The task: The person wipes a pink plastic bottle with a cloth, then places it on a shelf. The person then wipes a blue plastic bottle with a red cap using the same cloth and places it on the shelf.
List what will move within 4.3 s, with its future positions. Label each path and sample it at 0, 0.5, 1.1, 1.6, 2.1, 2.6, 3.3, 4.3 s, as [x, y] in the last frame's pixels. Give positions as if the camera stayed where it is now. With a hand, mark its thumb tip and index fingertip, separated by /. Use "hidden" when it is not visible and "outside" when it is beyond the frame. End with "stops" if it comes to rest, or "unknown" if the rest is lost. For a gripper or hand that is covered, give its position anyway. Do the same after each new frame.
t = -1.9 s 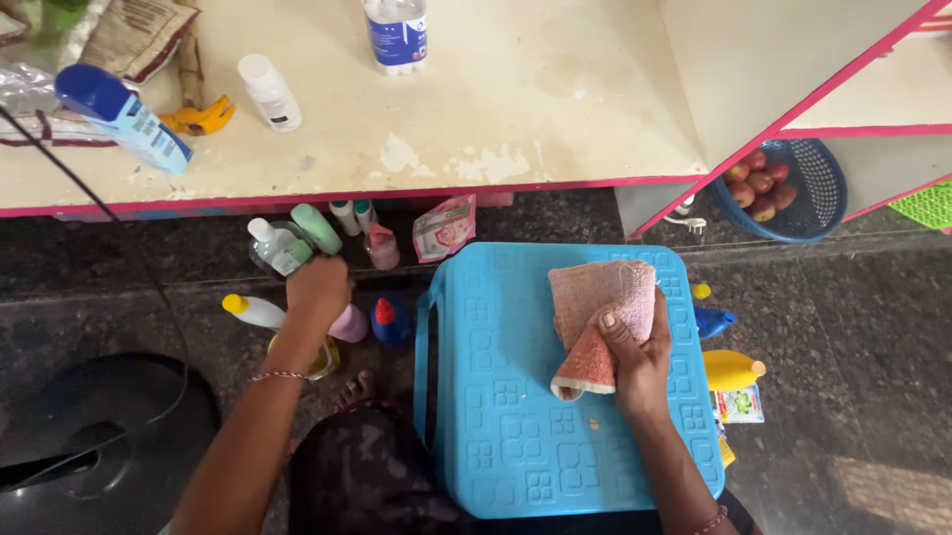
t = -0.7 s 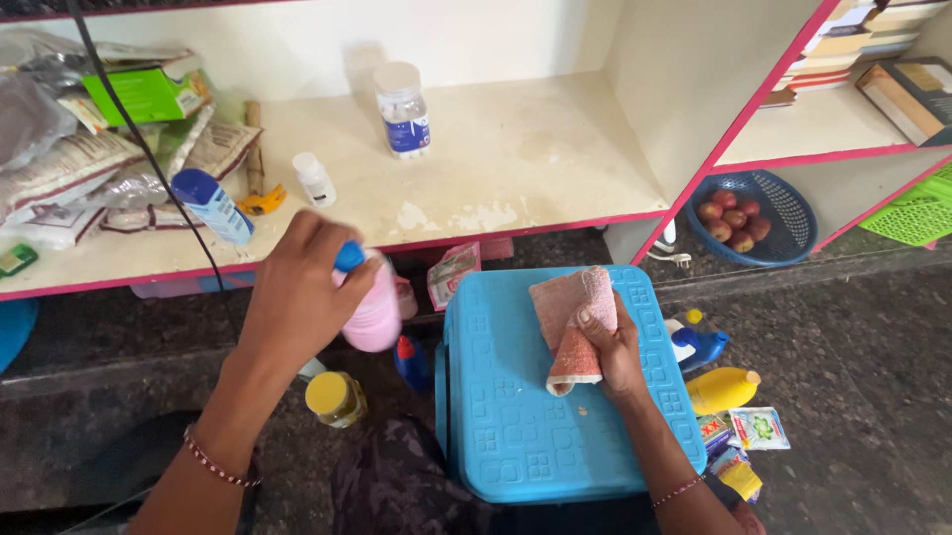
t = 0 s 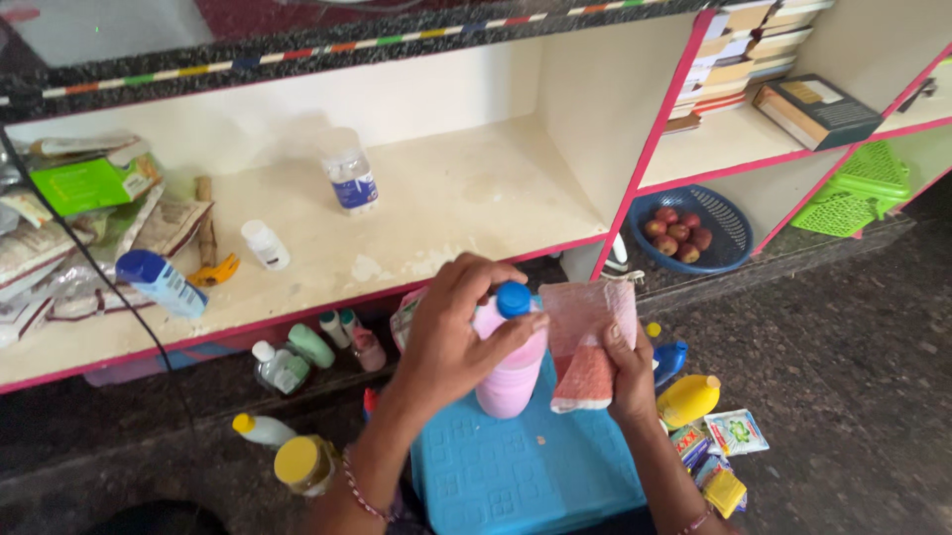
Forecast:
pink plastic bottle with blue cap: [510, 357] [522, 334] [522, 358] [529, 338] [531, 340] [537, 334] [533, 331] [532, 340]
pink woven cloth: [586, 336] [566, 339] [520, 281] [573, 351] [570, 350] [579, 347] [545, 400] [581, 349]
left hand: [533, 325]/[515, 281] [521, 380]/[519, 318] [533, 389]/[530, 323] [524, 385]/[513, 316] [518, 380]/[517, 321] [526, 378]/[524, 325] [517, 368]/[504, 322] [506, 369]/[508, 323]
right hand: [611, 325]/[599, 310] [536, 385]/[585, 301] [512, 328]/[509, 296] [576, 341]/[584, 307] [577, 342]/[572, 313] [583, 351]/[583, 320] [574, 345]/[559, 328] [593, 369]/[599, 328]

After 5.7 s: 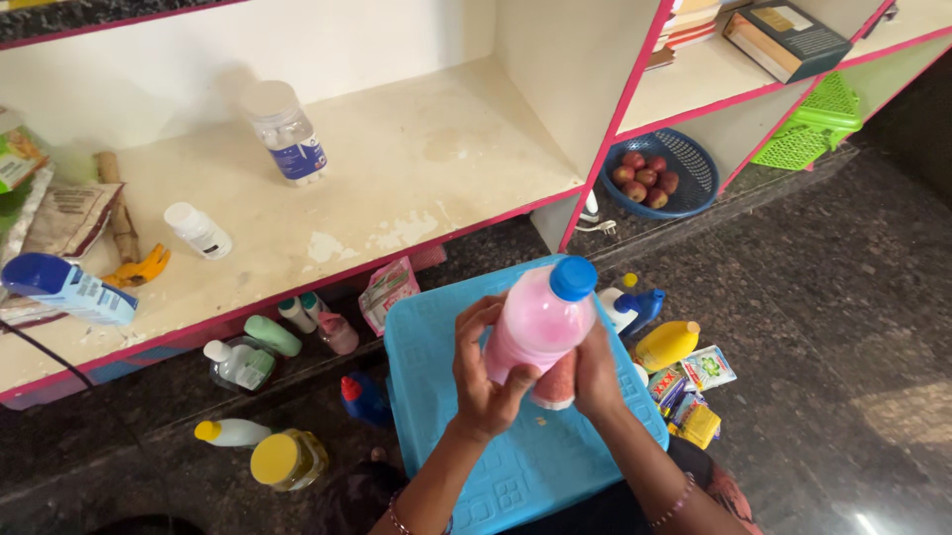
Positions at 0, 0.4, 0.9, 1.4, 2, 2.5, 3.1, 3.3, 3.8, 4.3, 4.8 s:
pink plastic bottle with blue cap: [541, 321] [527, 319] [525, 327] [525, 329] [532, 330] [524, 324] [512, 315] [530, 321] [495, 302] [532, 348] [532, 316]
pink woven cloth: [559, 379] [583, 326] [548, 382] [543, 387] [546, 385] [538, 380] [550, 342] [542, 380] [548, 336] [588, 313] [571, 352]
left hand: [536, 367]/[495, 306] [480, 341]/[495, 290] [473, 349]/[489, 280] [474, 343]/[469, 272] [479, 336]/[467, 272] [470, 337]/[471, 273] [465, 328]/[488, 283] [477, 331]/[501, 287] [458, 316]/[496, 315] [541, 406]/[482, 308] [553, 370]/[496, 296]
right hand: [583, 305]/[558, 294] [606, 339]/[593, 289] [578, 318]/[557, 285] [551, 313]/[530, 298] [562, 310]/[543, 298] [558, 318]/[543, 295] [561, 330]/[555, 298] [573, 325]/[568, 296] [494, 380]/[530, 349] [606, 343]/[605, 302] [581, 313]/[568, 285]

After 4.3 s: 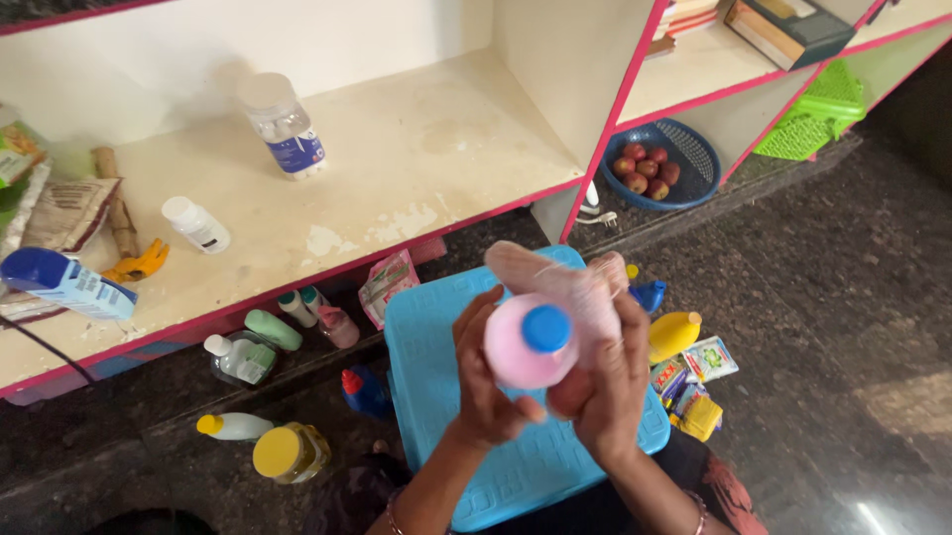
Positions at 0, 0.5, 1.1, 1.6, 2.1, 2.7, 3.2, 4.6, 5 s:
pink plastic bottle with blue cap: [531, 340] [532, 309] [530, 312] [520, 310] [510, 307] [518, 322] [522, 325] [514, 305] [542, 309]
pink woven cloth: [588, 305] [571, 344] [547, 363] [542, 366] [552, 330] [539, 261] [582, 300] [573, 291] [571, 333]
left hand: [540, 399]/[480, 301] [553, 362]/[495, 289] [491, 347]/[501, 281] [475, 330]/[493, 293] [471, 335]/[496, 296] [461, 332]/[486, 284] [466, 307]/[476, 280] [469, 342]/[494, 299] [505, 348]/[503, 302]
right hand: [606, 335]/[605, 293] [581, 305]/[568, 276] [568, 303]/[557, 274] [556, 309]/[535, 288] [568, 309]/[560, 280] [575, 278]/[554, 249] [585, 353]/[619, 298] [563, 337]/[603, 288] [589, 330]/[600, 279]

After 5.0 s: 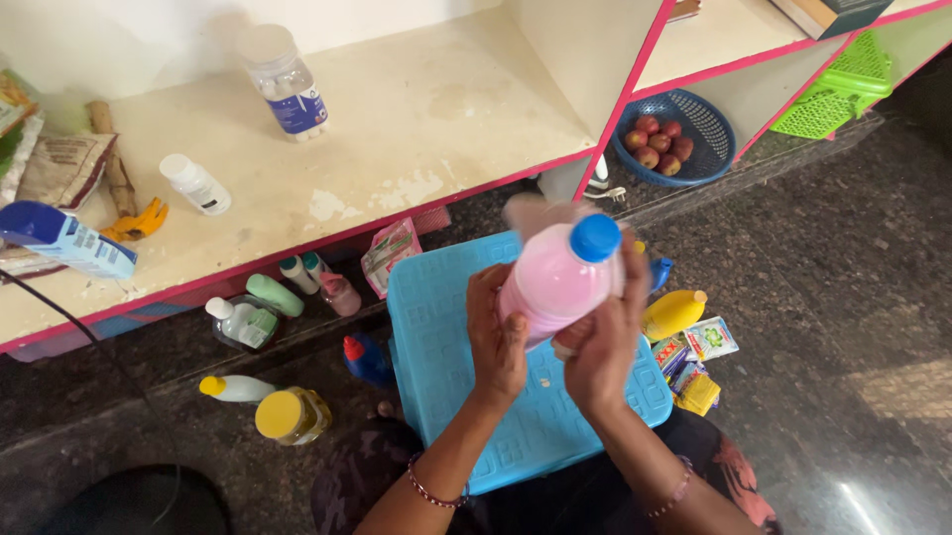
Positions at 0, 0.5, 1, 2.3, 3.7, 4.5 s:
pink plastic bottle with blue cap: [558, 278] [510, 260] [527, 273] [515, 283] [501, 234] [495, 243]
pink woven cloth: [586, 305] [569, 272] [596, 290] [583, 272] [522, 318] [520, 340]
left hand: [519, 316]/[516, 271] [529, 325]/[494, 261] [512, 324]/[506, 261] [471, 314]/[508, 266] [456, 279]/[497, 260] [454, 268]/[492, 268]
right hand: [605, 302]/[619, 250] [551, 316]/[584, 281] [593, 300]/[630, 256] [559, 335]/[622, 314] [518, 347]/[518, 312] [516, 365]/[504, 337]

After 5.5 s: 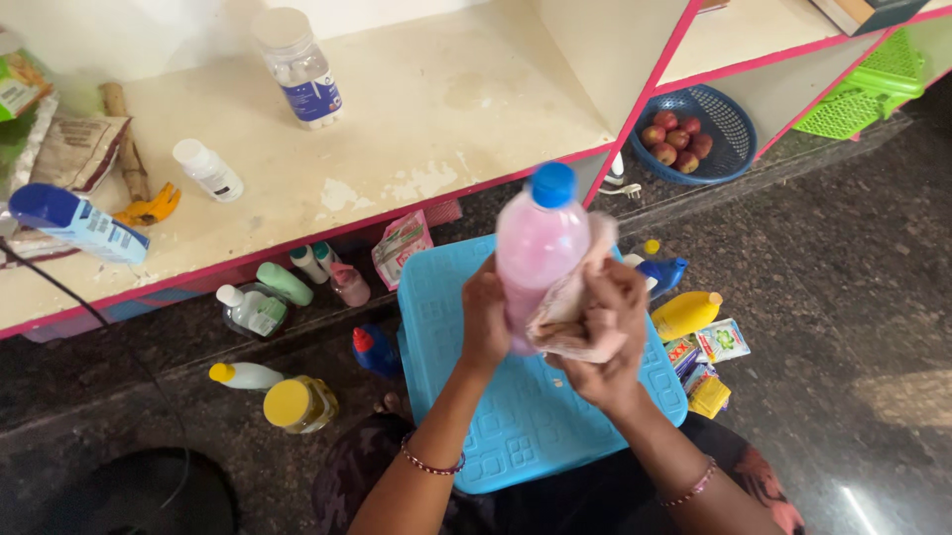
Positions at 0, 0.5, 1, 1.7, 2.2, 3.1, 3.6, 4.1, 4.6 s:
pink plastic bottle with blue cap: [540, 250] [551, 274] [561, 283] [555, 271] [559, 280] [554, 290] [572, 253] [536, 258] [540, 254]
pink woven cloth: [579, 300] [614, 293] [638, 298] [615, 287] [635, 278] [599, 316] [594, 316] [578, 308] [612, 252]
left hand: [486, 278]/[523, 253] [495, 286]/[530, 259] [504, 298]/[529, 264] [493, 263]/[501, 251] [580, 348]/[515, 253] [517, 321]/[510, 267] [524, 297]/[508, 279] [550, 306]/[510, 235] [548, 309]/[512, 230]
right hand: [551, 340]/[590, 270] [579, 330]/[619, 286] [633, 306]/[640, 265] [618, 290]/[617, 254] [644, 307]/[641, 268] [604, 289]/[587, 265] [609, 296]/[586, 279] [589, 277]/[572, 252] [624, 264]/[600, 223]

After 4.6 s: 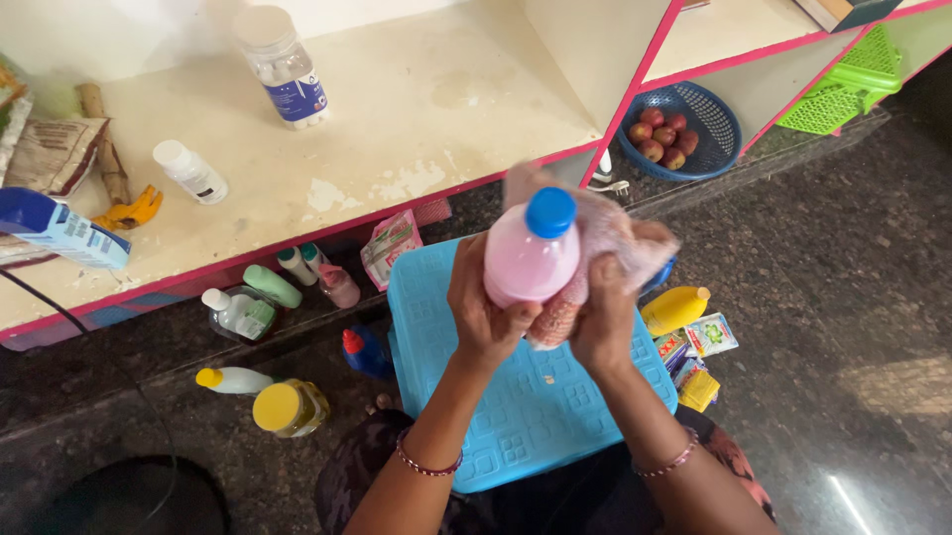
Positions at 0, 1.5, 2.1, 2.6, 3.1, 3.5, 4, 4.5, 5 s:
pink plastic bottle with blue cap: [531, 253] [546, 256] [553, 263] [533, 250] [546, 253] [542, 253] [544, 245] [542, 243] [523, 233]
pink woven cloth: [602, 250] [562, 312] [585, 302] [560, 301] [596, 266] [610, 241] [582, 286] [595, 251] [570, 289]
left hand: [540, 307]/[503, 228] [481, 271]/[499, 225] [580, 331]/[504, 256] [509, 292]/[483, 226] [559, 318]/[500, 216] [549, 319]/[498, 207] [549, 309]/[500, 207] [552, 308]/[520, 219] [494, 269]/[469, 230]
right hand: [614, 262]/[590, 221] [583, 267]/[562, 252] [578, 268]/[552, 249] [565, 263]/[541, 252] [606, 265]/[579, 236] [631, 267]/[600, 230] [589, 276]/[568, 255] [577, 306]/[589, 253] [568, 277]/[555, 259]

